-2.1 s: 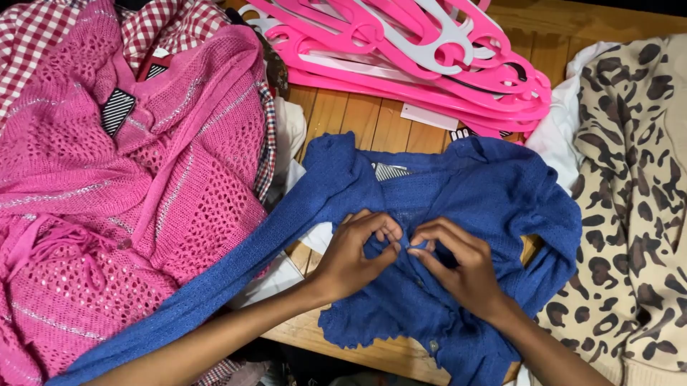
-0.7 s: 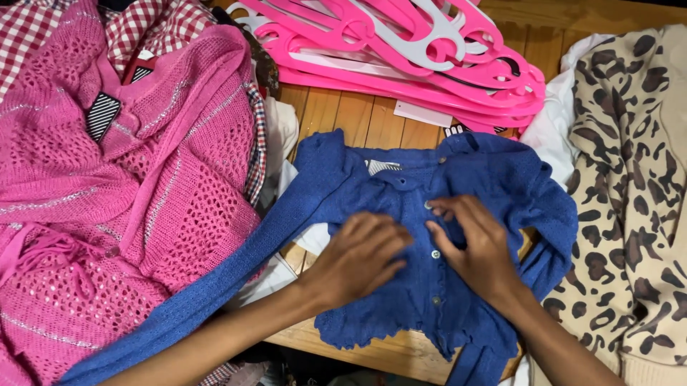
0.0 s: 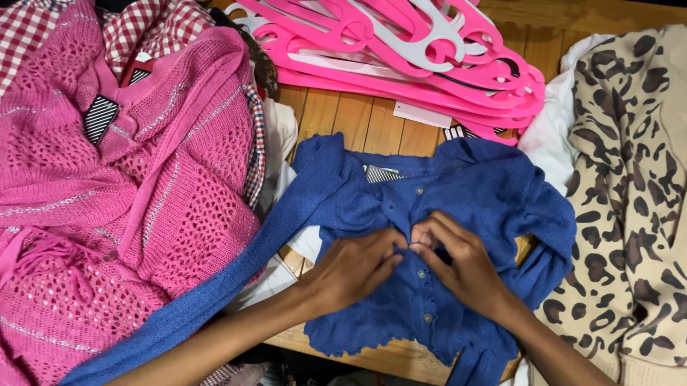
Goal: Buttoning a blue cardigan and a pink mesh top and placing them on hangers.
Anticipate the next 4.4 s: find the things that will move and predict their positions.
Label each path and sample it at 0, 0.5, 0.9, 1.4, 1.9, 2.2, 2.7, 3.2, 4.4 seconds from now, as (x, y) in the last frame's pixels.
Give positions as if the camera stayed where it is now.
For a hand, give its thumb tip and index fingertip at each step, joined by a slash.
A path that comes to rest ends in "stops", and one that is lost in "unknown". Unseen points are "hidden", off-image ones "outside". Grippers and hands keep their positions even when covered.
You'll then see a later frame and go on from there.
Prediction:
left hand: (398, 258)/(404, 248) (399, 257)/(397, 254) (398, 256)/(394, 254) (393, 252)/(395, 253) (401, 258)/(396, 254) (375, 223)/(378, 222) (404, 261)/(404, 258) (398, 261)/(396, 258) (398, 253)/(396, 256)
right hand: (413, 245)/(411, 240) (416, 248)/(414, 240) (414, 254)/(416, 230) (410, 251)/(408, 234) (409, 253)/(405, 239) (436, 221)/(433, 211) (407, 254)/(422, 257) (410, 253)/(420, 255) (405, 259)/(404, 254)

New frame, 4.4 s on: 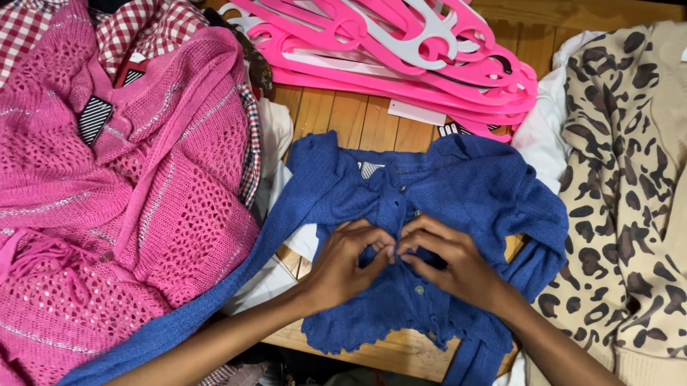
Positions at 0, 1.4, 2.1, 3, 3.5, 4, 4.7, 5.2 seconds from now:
left hand: (394, 251)/(392, 254) (406, 271)/(403, 264) (399, 266)/(393, 264) (381, 230)/(382, 227) (403, 274)/(403, 265) (405, 267)/(402, 261) (408, 275)/(404, 273) (403, 270)/(390, 271)
right hand: (401, 256)/(400, 251) (405, 265)/(417, 261) (404, 264)/(413, 262) (405, 273)/(407, 260) (434, 250)/(407, 251) (414, 262)/(415, 256) (410, 259)/(411, 249) (409, 271)/(405, 247)

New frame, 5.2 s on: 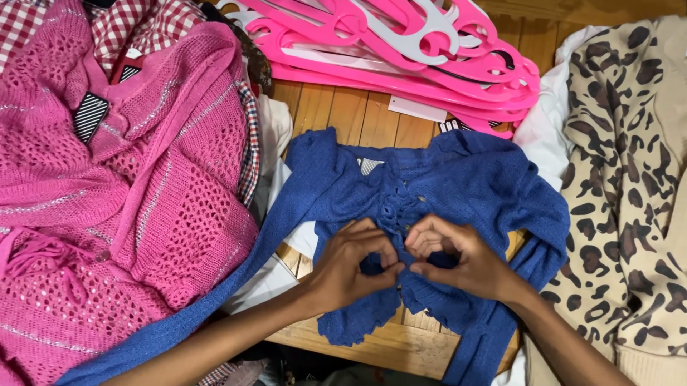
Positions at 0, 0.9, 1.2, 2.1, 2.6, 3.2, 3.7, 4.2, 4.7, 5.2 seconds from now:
left hand: (404, 268)/(391, 270) (367, 223)/(364, 228) (373, 241)/(373, 228) (395, 327)/(388, 314) (386, 230)/(358, 228) (318, 199)/(345, 179) (342, 192)/(287, 138) (348, 220)/(368, 205) (345, 229)/(381, 188) (377, 250)/(383, 190)
right hand: (409, 269)/(405, 245) (405, 266)/(406, 239) (434, 244)/(433, 243) (460, 206)/(465, 203) (521, 172)/(547, 162) (568, 153)/(567, 174) (619, 162)/(590, 138) (450, 215)/(451, 199) (470, 200)/(457, 195) (381, 80)/(376, 54)

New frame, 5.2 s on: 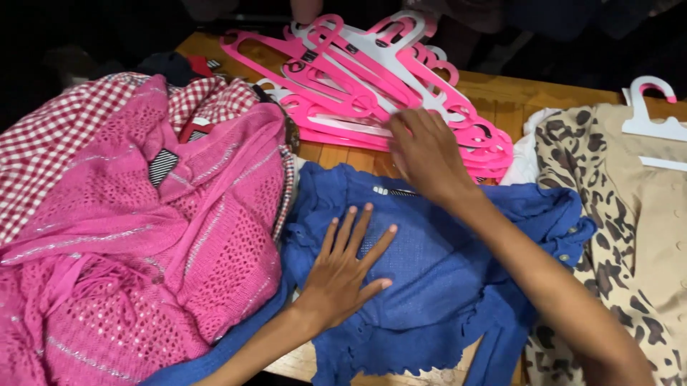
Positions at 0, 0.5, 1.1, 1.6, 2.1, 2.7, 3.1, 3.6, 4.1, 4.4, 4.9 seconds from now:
blue cardigan: (419, 268) (406, 268) (403, 272) (406, 268) (411, 272) (411, 270) (411, 270) (412, 271) (415, 266) (416, 268) (430, 263)
pink plastic hanger: (305, 65) (305, 65) (328, 79) (404, 133) (484, 204) (426, 199) (429, 205) (430, 205) (426, 212) (425, 205) (428, 182)
left hand: (390, 282)/(396, 228) (374, 268)/(357, 223) (372, 261)/(352, 219) (360, 253)/(352, 219) (312, 206)/(314, 195) (368, 265)/(379, 218) (376, 296)/(390, 276) (358, 195)/(345, 168) (366, 194)/(341, 180) (363, 191)/(343, 180) (357, 182)/(348, 172)
right hand: (393, 142)/(390, 124) (367, 91)/(348, 56) (384, 120)/(378, 74) (466, 148)/(474, 145) (534, 208)/(546, 203) (466, 210)/(484, 201) (468, 213)/(488, 208) (471, 212)/(493, 211) (541, 178)/(542, 177) (537, 203)/(543, 201) (637, 159)/(650, 162)

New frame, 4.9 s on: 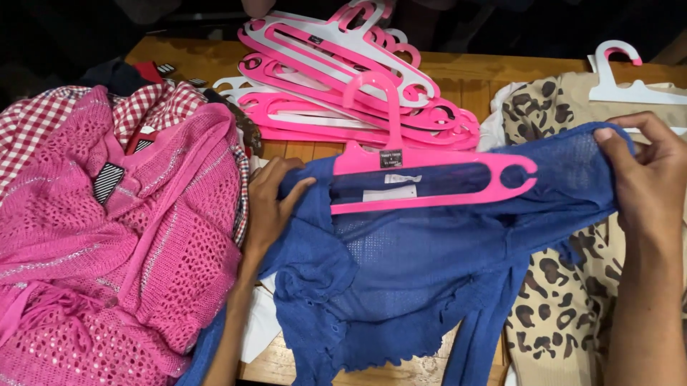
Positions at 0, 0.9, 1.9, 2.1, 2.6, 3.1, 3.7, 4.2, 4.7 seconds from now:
pink plastic hanger: (393, 172) (385, 153) stops
left hand: (315, 179)/(305, 170) (306, 172)/(289, 156) (344, 283)/(341, 288) (336, 286)/(336, 291) (363, 315)/(353, 295) (383, 300)/(371, 288) (391, 304)/(373, 290) (391, 304)/(372, 290) (381, 302)/(379, 294)
right hand: (596, 128)/(609, 130) (435, 258)/(428, 232) (407, 320)/(411, 316) (409, 290)/(392, 276) (399, 297)/(400, 291) (395, 306)/(394, 301) (392, 312)/(393, 297) (394, 314)/(391, 296) (397, 308)/(398, 291)

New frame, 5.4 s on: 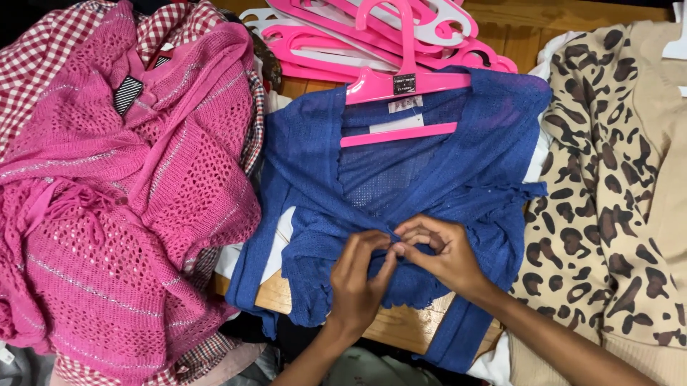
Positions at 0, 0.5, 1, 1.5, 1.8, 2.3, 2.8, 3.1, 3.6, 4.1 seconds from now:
left hand: (395, 247)/(388, 242) (396, 247)/(389, 241) (395, 246)/(387, 237) (385, 245)/(380, 230) (383, 246)/(370, 234) (349, 242)/(352, 231) (373, 266)/(359, 254) (355, 238)/(356, 215) (362, 256)/(362, 239) (369, 257)/(356, 262)
right hand: (396, 250)/(394, 234) (395, 246)/(392, 237) (397, 240)/(395, 236) (431, 201)/(435, 197) (429, 202)/(418, 191) (437, 242)/(439, 228) (417, 292)/(410, 255) (410, 201)/(411, 199) (398, 224)/(394, 198) (405, 258)/(394, 234)

